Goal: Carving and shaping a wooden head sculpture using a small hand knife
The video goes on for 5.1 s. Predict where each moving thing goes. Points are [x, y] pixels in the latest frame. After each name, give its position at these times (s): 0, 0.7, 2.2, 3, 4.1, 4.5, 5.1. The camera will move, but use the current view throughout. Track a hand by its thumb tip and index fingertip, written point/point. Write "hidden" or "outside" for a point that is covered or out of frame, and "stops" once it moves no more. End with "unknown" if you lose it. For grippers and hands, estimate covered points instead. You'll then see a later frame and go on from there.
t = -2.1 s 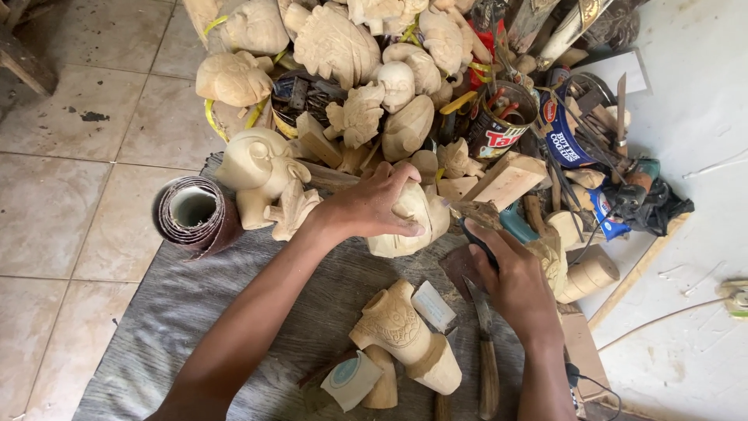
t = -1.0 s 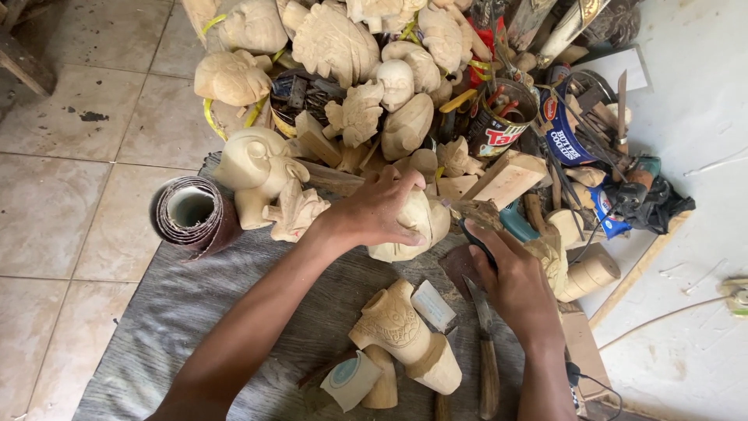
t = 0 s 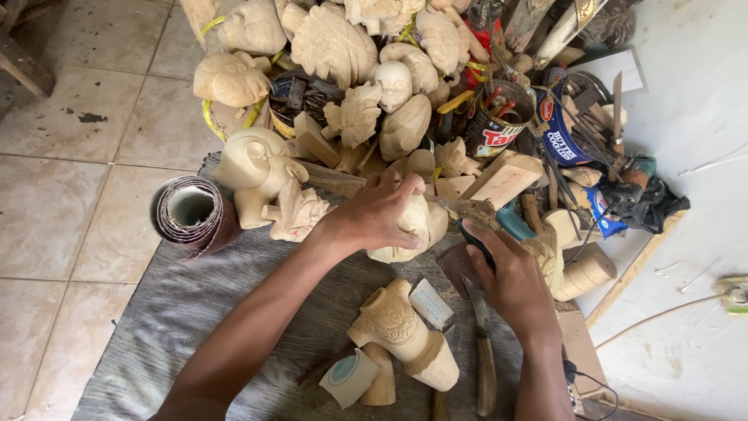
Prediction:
small black-handled carving knife: [470, 236] [474, 200] [455, 244] [451, 248] [440, 251] [443, 241] [435, 250]
left hand: [417, 243]/[416, 193] [425, 263]/[424, 191] [429, 257]/[399, 199] stops
right hand: [471, 250]/[462, 222] [476, 222]/[474, 188] [459, 259]/[446, 230] [456, 264]/[438, 232] [449, 268]/[430, 233] [451, 258]/[438, 225] [443, 265]/[426, 230]

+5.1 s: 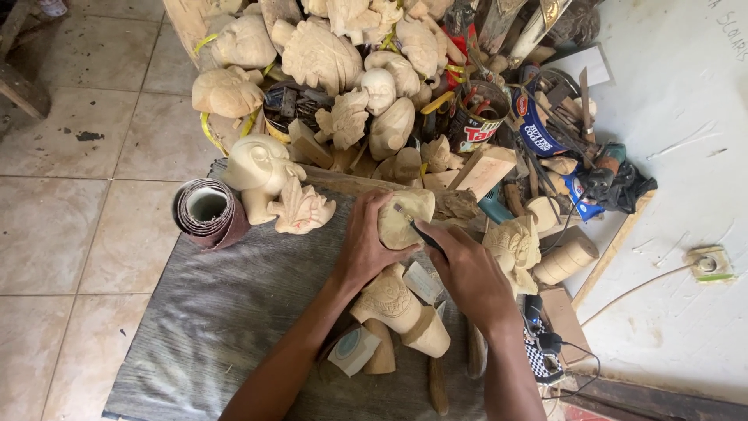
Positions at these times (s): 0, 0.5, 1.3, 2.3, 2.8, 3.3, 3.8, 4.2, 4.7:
small black-handled carving knife: [423, 235] [426, 235] [420, 224] [432, 228] [429, 233] [436, 230] [440, 229] [433, 232] [429, 235]
left hand: [420, 248]/[394, 194] [419, 247]/[394, 196] [420, 248]/[392, 196] [419, 246]/[391, 195] [419, 246]/[391, 194] [402, 259]/[389, 195] [405, 266]/[393, 197] [403, 259]/[389, 198] [403, 259]/[388, 195]
right hand: [431, 248]/[414, 218] [436, 249]/[417, 222] [438, 244]/[420, 223] [446, 247]/[424, 231] [442, 249]/[419, 233] [449, 250]/[433, 233] [451, 246]/[436, 228] [448, 250]/[429, 232] [442, 254]/[424, 237]

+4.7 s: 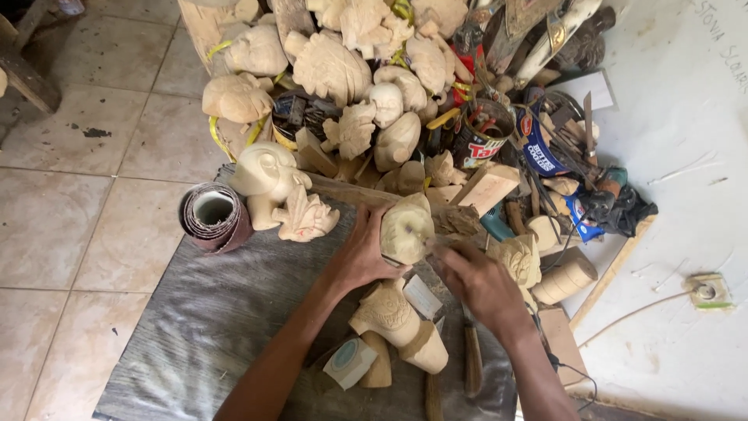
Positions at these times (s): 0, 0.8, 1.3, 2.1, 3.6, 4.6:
right hand: [445, 266]/[429, 249] [453, 261]/[435, 248] [453, 256]/[430, 237] [436, 252]/[414, 240] [440, 276]/[426, 252] [443, 271]/[433, 246]

